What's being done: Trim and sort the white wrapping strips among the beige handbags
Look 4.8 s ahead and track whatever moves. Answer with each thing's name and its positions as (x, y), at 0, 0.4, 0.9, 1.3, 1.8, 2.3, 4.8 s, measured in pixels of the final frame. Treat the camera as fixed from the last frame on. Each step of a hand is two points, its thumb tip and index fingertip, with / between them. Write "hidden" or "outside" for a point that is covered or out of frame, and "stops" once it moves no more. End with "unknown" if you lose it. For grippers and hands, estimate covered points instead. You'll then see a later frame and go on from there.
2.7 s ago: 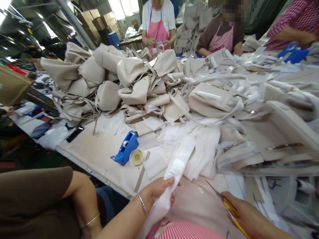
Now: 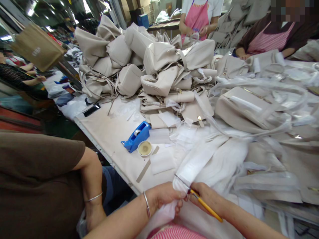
yellow-handled scissors: (199, 199) (221, 211) (210, 211) (205, 206) (202, 204) (199, 202) (218, 214)
left hand: (188, 197)/(187, 200) (180, 190)/(183, 196) (182, 192)/(186, 198) (182, 194)/(188, 198) (181, 195)/(188, 200) (183, 198)/(181, 206) (167, 150)/(163, 147)
right hand: (191, 198)/(188, 200) (205, 208)/(200, 206) (199, 211)/(189, 208) (192, 204)/(186, 203) (192, 208)/(188, 207) (190, 203)/(186, 205) (225, 224)/(215, 205)

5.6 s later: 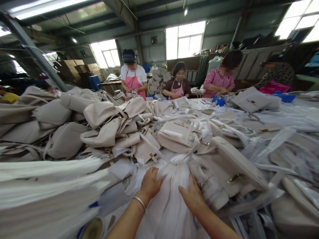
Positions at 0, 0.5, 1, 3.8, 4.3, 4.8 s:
bundle of white wrapping strips: (170, 196) (169, 194) (167, 194) (172, 181) hidden hidden
beige handbag with wrapped strap: (176, 137) (176, 137) (176, 137) (176, 137) (179, 128) (180, 130)
left hand: (162, 177)/(159, 170) (176, 171)/(167, 165) (171, 185)/(167, 172) (159, 204)/(159, 193) unknown
right hand: (181, 186)/(187, 173) (175, 195)/(178, 182) (163, 216)/(166, 188) (172, 163)/(171, 162) (179, 132)/(176, 133) (179, 170)/(179, 170)

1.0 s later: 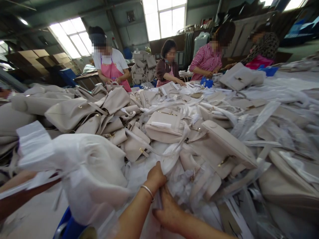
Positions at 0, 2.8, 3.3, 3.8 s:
bundle of white wrapping strips: (159, 193) (163, 176) hidden hidden
beige handbag with wrapped strap: (165, 127) (165, 127) (168, 118) (170, 119)
left hand: (165, 178)/(160, 166) (153, 202)/(153, 189) unknown
right hand: (159, 214)/(159, 183) (162, 157)/(161, 156) (167, 122)/(165, 124) (170, 165)/(171, 164)

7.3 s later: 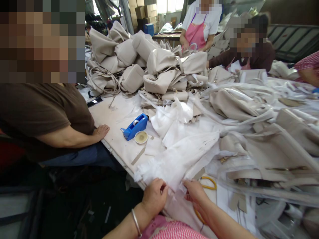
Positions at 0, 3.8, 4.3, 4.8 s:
bundle of white wrapping strips: (180, 159) (183, 149) stops
right hand: (180, 182)/(183, 183) (239, 129)/(237, 131) unknown

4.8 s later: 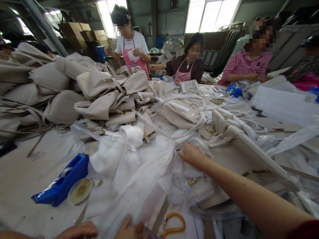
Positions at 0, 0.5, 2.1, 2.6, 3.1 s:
right hand: (179, 152)/(183, 147) (184, 158)/(184, 159) outside (179, 178)/(175, 180) (179, 144)/(180, 144)

